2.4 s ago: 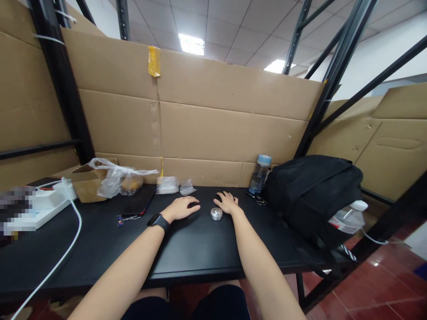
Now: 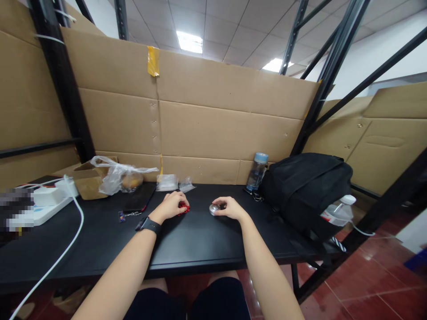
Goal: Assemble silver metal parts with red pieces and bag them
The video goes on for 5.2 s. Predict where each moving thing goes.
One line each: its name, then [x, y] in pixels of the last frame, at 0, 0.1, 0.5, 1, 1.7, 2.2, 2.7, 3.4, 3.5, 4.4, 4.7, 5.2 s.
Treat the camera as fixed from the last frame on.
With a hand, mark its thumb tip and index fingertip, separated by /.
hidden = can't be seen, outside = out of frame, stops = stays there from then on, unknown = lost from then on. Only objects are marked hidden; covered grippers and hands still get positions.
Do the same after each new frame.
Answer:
silver metal disc: [214, 208] [214, 208] [215, 205] [208, 187] [197, 189] [196, 189] [196, 190] [198, 191] [198, 195] [214, 196] [214, 196] hidden
small red piece: hidden [187, 210] [185, 196] [194, 185] [194, 191] [194, 190] [195, 190] [199, 191] [200, 193] [215, 196] hidden hidden
left hand: [186, 208]/[189, 208] [186, 208]/[188, 208] [186, 196]/[187, 198] [196, 186]/[196, 185] [194, 191]/[196, 191] [195, 190]/[196, 191] [195, 191]/[196, 192] [193, 191]/[199, 188] [193, 190]/[200, 185] [187, 205]/[188, 207] [191, 197]/[192, 198] [193, 193]/[194, 193]
right hand: [214, 214]/[212, 205] [215, 214]/[213, 205] [215, 210]/[215, 202] [205, 192]/[207, 183] [196, 195]/[198, 187] [196, 196]/[199, 188] [196, 196]/[198, 190] [200, 192]/[200, 194] [201, 193]/[201, 195] [214, 202]/[215, 197] [215, 216]/[213, 207] [212, 209]/[210, 200]

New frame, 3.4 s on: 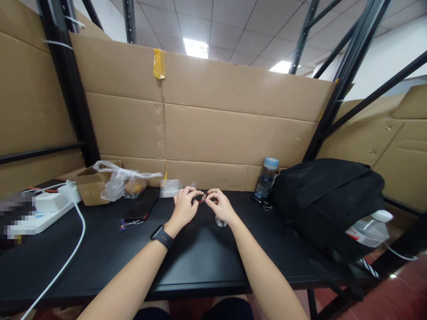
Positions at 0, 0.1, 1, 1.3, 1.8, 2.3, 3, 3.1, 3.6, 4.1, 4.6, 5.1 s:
silver metal disc: [204, 199] [203, 203] [220, 205] [220, 205] hidden hidden hidden hidden hidden hidden hidden hidden
silver metal disc: hidden hidden hidden [219, 217] [217, 212] [204, 198] [204, 200] [204, 200] [205, 201] [206, 202] [205, 207] [206, 209]
small red piece: [204, 199] [205, 202] [221, 204] hidden hidden hidden hidden hidden hidden hidden hidden hidden
small red piece: hidden hidden hidden hidden [196, 200] [199, 198] [201, 199] [201, 199] [203, 201] [205, 202] [205, 206] [206, 208]
left hand: [198, 199]/[204, 196] [198, 199]/[205, 192] [191, 214]/[192, 215] [196, 205]/[197, 207] [197, 202]/[198, 201] [201, 199]/[202, 198] [201, 199]/[203, 199] [201, 200]/[203, 200] [203, 202]/[204, 202] [204, 203]/[205, 204] [205, 205]/[205, 205] [204, 209]/[208, 203]
right hand: [205, 200]/[206, 203] [206, 201]/[206, 203] [220, 211]/[221, 205] [222, 227]/[219, 216] [218, 220]/[216, 209] [203, 208]/[205, 194] [200, 207]/[204, 197] [201, 207]/[204, 200] [205, 203]/[205, 205] [205, 205]/[205, 206] [205, 207]/[205, 208] [208, 212]/[208, 214]

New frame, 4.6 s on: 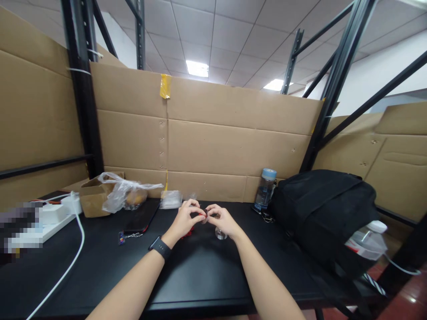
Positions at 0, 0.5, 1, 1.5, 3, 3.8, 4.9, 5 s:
silver metal disc: hidden hidden hidden hidden [207, 212] hidden [218, 212] [220, 213]
silver metal disc: [206, 218] [206, 220] [207, 223] [204, 218] [204, 212] hidden [216, 212] [219, 214]
left hand: [205, 216]/[205, 216] [205, 220]/[208, 214] [209, 224]/[208, 224] [204, 216]/[204, 217] [202, 211]/[202, 211] [188, 209]/[187, 212] [211, 227]/[212, 223] [211, 226]/[212, 224]
right hand: [205, 218]/[205, 219] [208, 224]/[208, 226] [210, 220]/[211, 222] [219, 216]/[219, 210] [207, 209]/[205, 204] [217, 201]/[218, 197] [216, 217]/[214, 207] [217, 219]/[214, 209]

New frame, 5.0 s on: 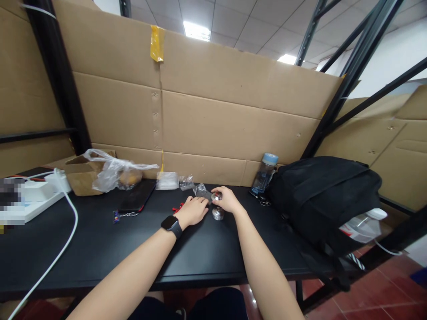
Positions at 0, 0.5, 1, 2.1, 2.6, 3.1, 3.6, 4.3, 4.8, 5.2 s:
silver metal disc: [218, 196] [214, 198] [214, 199] [208, 203] [206, 199] [204, 196] [208, 196] [213, 196] [205, 192] [198, 189]
silver metal disc: [216, 196] [213, 198] [213, 199] [207, 203] [205, 199] [203, 196] [208, 196] [213, 196] [204, 192] [197, 189]
small clear zip bag: [202, 192] [201, 193] [202, 193] [207, 201] [204, 195] [204, 196] [202, 198] [212, 195] [210, 193] [196, 189]
small clear bag with assembled parts: [187, 183] [187, 183] [187, 183] [187, 183] [187, 183] [187, 183] [187, 183] [187, 183] [187, 181] [176, 177]
left hand: [208, 208]/[209, 206] [209, 209]/[212, 204] [209, 210]/[213, 205] [193, 204]/[204, 204] [197, 196]/[198, 198] [196, 197]/[200, 195] [196, 201]/[200, 200] [193, 193]/[192, 191] [192, 191]/[193, 188] [173, 180]/[177, 172]
right hand: [214, 202]/[211, 192] [213, 203]/[213, 198] [213, 203]/[211, 198] [211, 195]/[211, 197] [211, 196]/[210, 196] [211, 196]/[208, 194] [208, 201]/[205, 198] [219, 193]/[217, 189] [214, 197]/[211, 196] [204, 196]/[195, 191]

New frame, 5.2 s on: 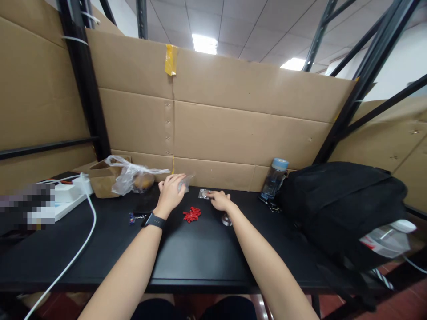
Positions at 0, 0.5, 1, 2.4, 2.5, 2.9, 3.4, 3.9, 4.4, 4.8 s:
silver metal disc: [226, 219] [226, 219] [225, 216] [223, 208] [223, 206] [218, 200] [211, 198] [210, 198] [213, 200] [209, 203]
small red piece: hidden hidden hidden hidden hidden [200, 197] [208, 198] [208, 198] [213, 201] [213, 201]
small clear bag with assembled parts: [186, 181] [202, 177] [198, 188] stops
left hand: [183, 184]/[187, 177] [201, 194]/[206, 184] [195, 207]/[199, 204] [188, 205]/[192, 206] [187, 205]/[190, 207] [198, 198]/[198, 199] [209, 198]/[209, 199] [208, 199]/[209, 198] [211, 197]/[213, 195] [210, 209]/[214, 199]
right hand: [213, 201]/[204, 196] [209, 196]/[205, 191] [229, 224]/[223, 210] [224, 216]/[220, 205] [224, 214]/[220, 203] [217, 208]/[216, 197] [211, 206]/[212, 195] [212, 203]/[212, 201] [214, 203]/[214, 205] [218, 200]/[217, 203]

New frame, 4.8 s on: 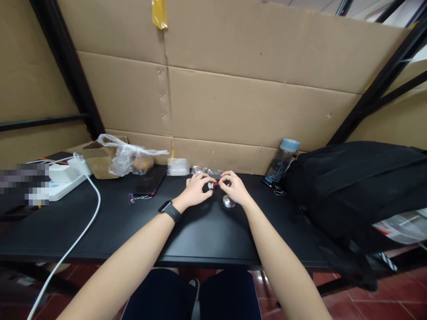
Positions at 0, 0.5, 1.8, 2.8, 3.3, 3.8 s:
silver metal disc: [211, 185] [230, 188] hidden hidden hidden hidden
silver metal disc: [229, 201] [229, 201] [211, 180] [213, 182] [213, 185] [210, 189]
small red piece: [216, 183] [233, 187] hidden hidden hidden hidden
left hand: [212, 191]/[216, 181] [200, 190]/[200, 191] [210, 179]/[211, 180] [211, 182]/[211, 183] [210, 179]/[213, 179] [213, 191]/[214, 189]
right hand: [220, 183]/[220, 185] [234, 187]/[234, 188] [211, 189]/[214, 177] [213, 182]/[214, 184] [215, 185]/[215, 188] [214, 186]/[215, 188]

